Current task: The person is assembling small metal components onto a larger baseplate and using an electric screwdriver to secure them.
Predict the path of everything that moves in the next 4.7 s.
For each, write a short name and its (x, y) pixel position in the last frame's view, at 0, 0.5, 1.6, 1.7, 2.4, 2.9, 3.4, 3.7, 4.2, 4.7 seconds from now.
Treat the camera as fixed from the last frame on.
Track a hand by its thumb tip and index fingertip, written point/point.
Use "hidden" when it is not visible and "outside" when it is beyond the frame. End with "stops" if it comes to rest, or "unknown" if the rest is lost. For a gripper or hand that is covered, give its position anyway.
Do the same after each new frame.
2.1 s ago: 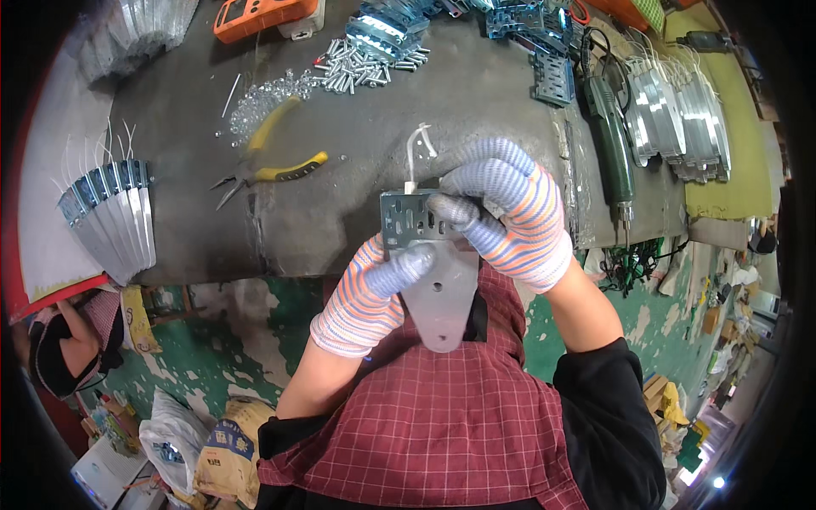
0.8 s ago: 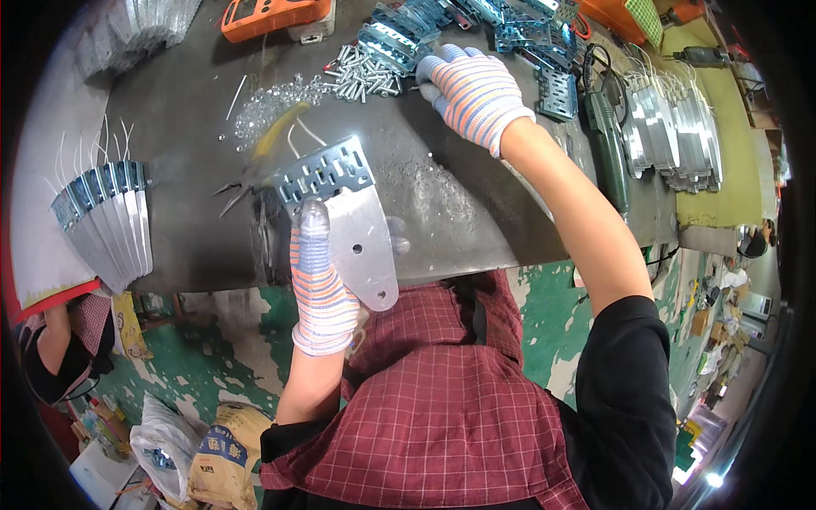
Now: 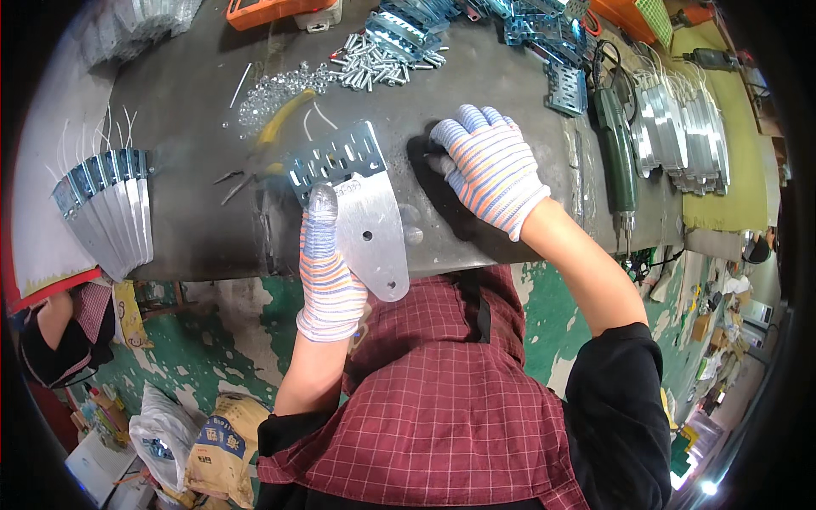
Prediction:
metal baseplate with blue bracket and white wires: (357, 210) (378, 209) (375, 209) (368, 206) (352, 215) (268, 251) (277, 240) (277, 245) (321, 223) (330, 221)
long thin metal pin: (240, 85) (240, 85) (240, 85) (240, 85) (240, 85) (240, 85) (246, 86) (223, 91) (359, 176) (350, 180)
small silver screw: hidden (406, 171) (426, 169) (429, 169) hidden hidden hidden hidden (438, 95) (438, 95)
left hand: (314, 182)/(375, 172) (346, 202)/(364, 176) (355, 200)/(373, 171) (344, 195)/(371, 170) (309, 193)/(363, 176) (224, 256)/(273, 213) (234, 237)/(282, 197) (232, 237)/(280, 197) (276, 218)/(319, 188) (310, 223)/(315, 196)
right hand: (438, 159)/(446, 141) (422, 181)/(432, 166) (442, 159)/(444, 171) (445, 161)/(447, 172) (478, 132)/(483, 124) (266, 76)/(250, 67) (269, 63)/(251, 53) (262, 86)/(264, 68) (399, 194)/(392, 172) (391, 200)/(384, 176)

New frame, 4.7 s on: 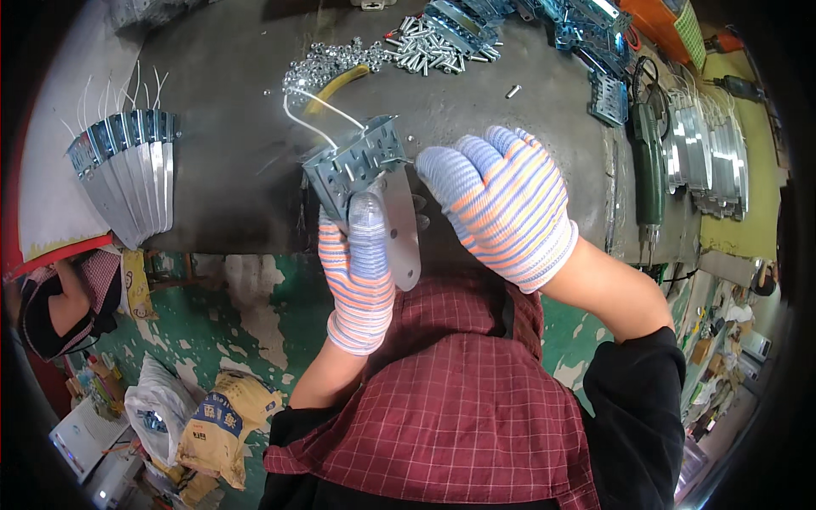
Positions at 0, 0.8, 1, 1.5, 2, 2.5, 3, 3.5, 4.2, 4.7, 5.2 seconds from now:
metal baseplate with blue bracket and white wires: (380, 201) (354, 194) (362, 205) (352, 210) (397, 203) (426, 199) (424, 198) (397, 191) (425, 196) (434, 185) (453, 193)
long thin metal pin: (408, 161) (473, 137) (458, 105) (313, 43) stops
small silver screw: (514, 91) (514, 91) hidden hidden hidden (470, 165) hidden hidden hidden hidden hidden
left hand: (360, 201)/(364, 174) (321, 171)/(359, 155) (311, 175)/(375, 153) (305, 190)/(362, 165) (357, 179)/(399, 165) (415, 199)/(400, 164) (402, 199)/(402, 162) (360, 166)/(404, 152) (406, 168)/(416, 148) (449, 197)/(415, 149) (466, 207)/(451, 160)
right hand: (448, 185)/(444, 160) (508, 160)/(512, 140) (471, 120)/(479, 112) (437, 53)/(432, 32) (518, 103)/(522, 93) (476, 180)/(484, 158) (457, 163)/(466, 158) (455, 75)/(463, 56) (457, 181)/(448, 149) (444, 196)/(444, 171) (473, 262)/(500, 162)

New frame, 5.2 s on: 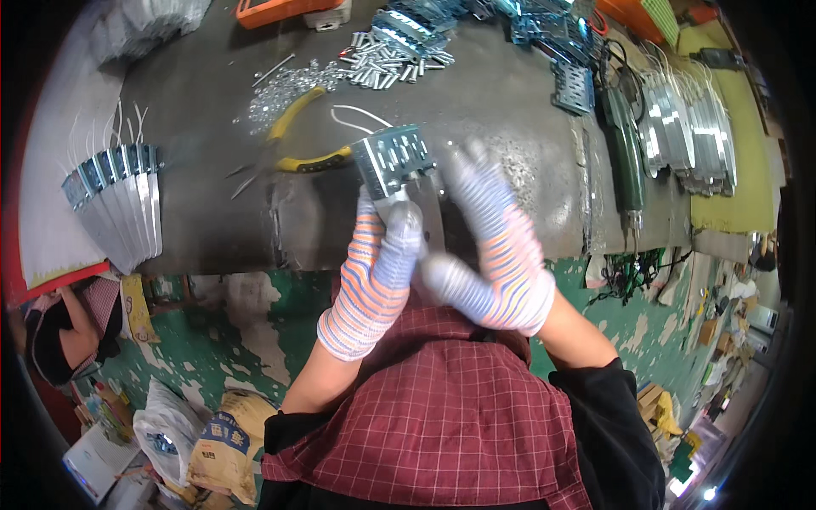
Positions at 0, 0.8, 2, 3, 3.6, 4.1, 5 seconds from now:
metal baseplate with blue bracket and white wires: (405, 201) (509, 218) (486, 216) (481, 229) (472, 233) (476, 232) (481, 232)
green electric screwdriver: (625, 153) (625, 153) (625, 153) (623, 141) (587, 217) (581, 211) (596, 212)
left hand: (415, 214)/(405, 169) (432, 167)/(418, 167) (427, 180)/(413, 177) (453, 216)/(439, 200) (445, 212)/(436, 199) (449, 215)/(444, 201) (321, 103)/(322, 89)
right hand: (429, 266)/(445, 165) (542, 285)/(510, 160) (491, 280)/(500, 184) (620, 159)/(642, 135) (644, 202)/(614, 170) (636, 203)/(615, 176) (651, 208)/(624, 162)

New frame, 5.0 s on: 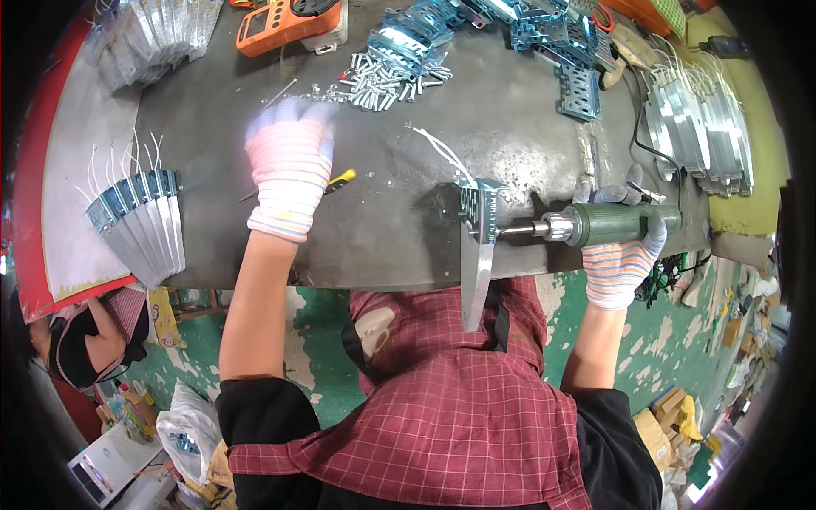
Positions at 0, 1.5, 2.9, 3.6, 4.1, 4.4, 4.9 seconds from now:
yellow-handled pliers: (312, 182) (312, 182) (413, 234) (448, 232) (457, 246) (449, 262) (279, 238)
left hand: (327, 126)/(327, 112) (454, 242)/(449, 229) (363, 222)/(330, 111) (459, 210)/(329, 65) (444, 233)/(381, 125) (332, 304)/(391, 160) (310, 215)/(264, 168)
right hand: (661, 219)/(634, 171) (662, 223)/(640, 187) (655, 219)/(631, 167) (658, 227)/(641, 182) (659, 236)/(650, 179) (663, 238)/(656, 202) (665, 244)/(661, 188)

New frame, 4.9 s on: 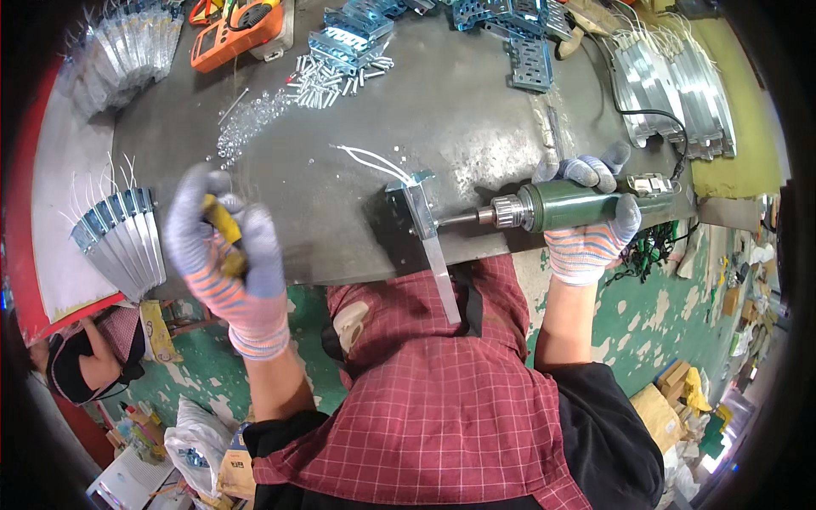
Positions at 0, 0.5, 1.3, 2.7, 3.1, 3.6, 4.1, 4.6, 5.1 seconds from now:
metal baseplate with blue bracket and white wires: (431, 246) (431, 246) (413, 249) (408, 199) stops
green electric screwdriver: (574, 204) (618, 215) (562, 194) (574, 207) (572, 203) stops
left hand: (251, 215)/(206, 177) (439, 279)/(376, 222) (416, 275)/(381, 225) (280, 129)/(276, 114) (284, 123)/(279, 112) (304, 137)/(301, 126) (398, 240)/(395, 224) (401, 238)/(396, 227) (265, 209)/(219, 180)
right hand: (636, 208)/(625, 149) (690, 196)/(655, 165) (626, 179)/(605, 142) (629, 192)/(611, 176) (631, 190)/(604, 158) (630, 192)/(608, 159) (629, 192)/(599, 147) (629, 201)/(608, 160) (625, 195)/(599, 143)

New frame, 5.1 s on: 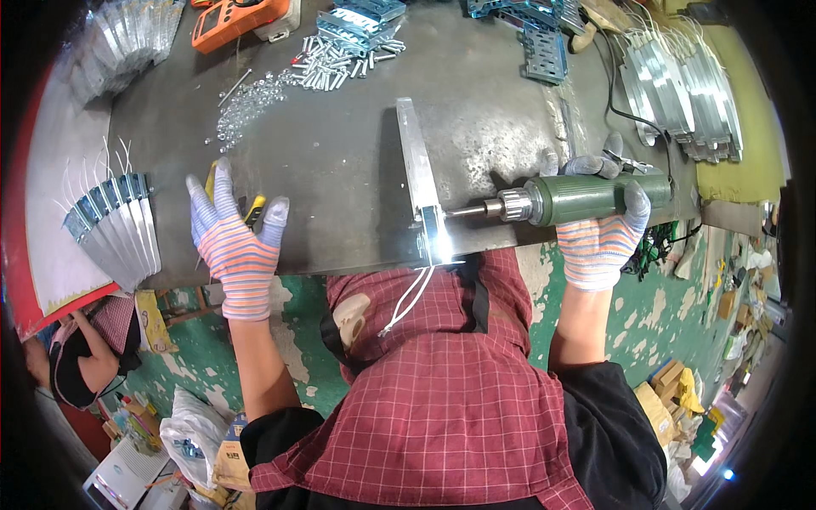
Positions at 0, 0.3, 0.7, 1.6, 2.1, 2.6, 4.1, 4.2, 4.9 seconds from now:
metal baseplate with blue bracket and white wires: (421, 185) (421, 185) (421, 185) (421, 185) (421, 185) (480, 173) (106, 235) stops
green electric screwdriver: (579, 199) (576, 198) (578, 196) (584, 206) (584, 194) (660, 128) (625, 127) stops
yellow-handled pliers: (224, 224) (194, 211) (349, 216) (382, 235) (259, 175) stops
left hand: (265, 195)/(217, 164) (200, 194)/(179, 164) (379, 206)/(255, 93) (432, 216)/(235, 98) (298, 168)/(268, 110) (435, 219)/(450, 190) (133, 249)/(97, 246) (139, 257)/(108, 248) (340, 230)/(301, 181)
right hand: (639, 193)/(613, 139) (639, 190)/(613, 137) (639, 187)/(610, 134) (639, 204)/(630, 146) (644, 189)/(622, 133) (645, 133)/(658, 98) (508, 188)/(510, 171) (500, 194)/(504, 175) (668, 100)/(681, 93)

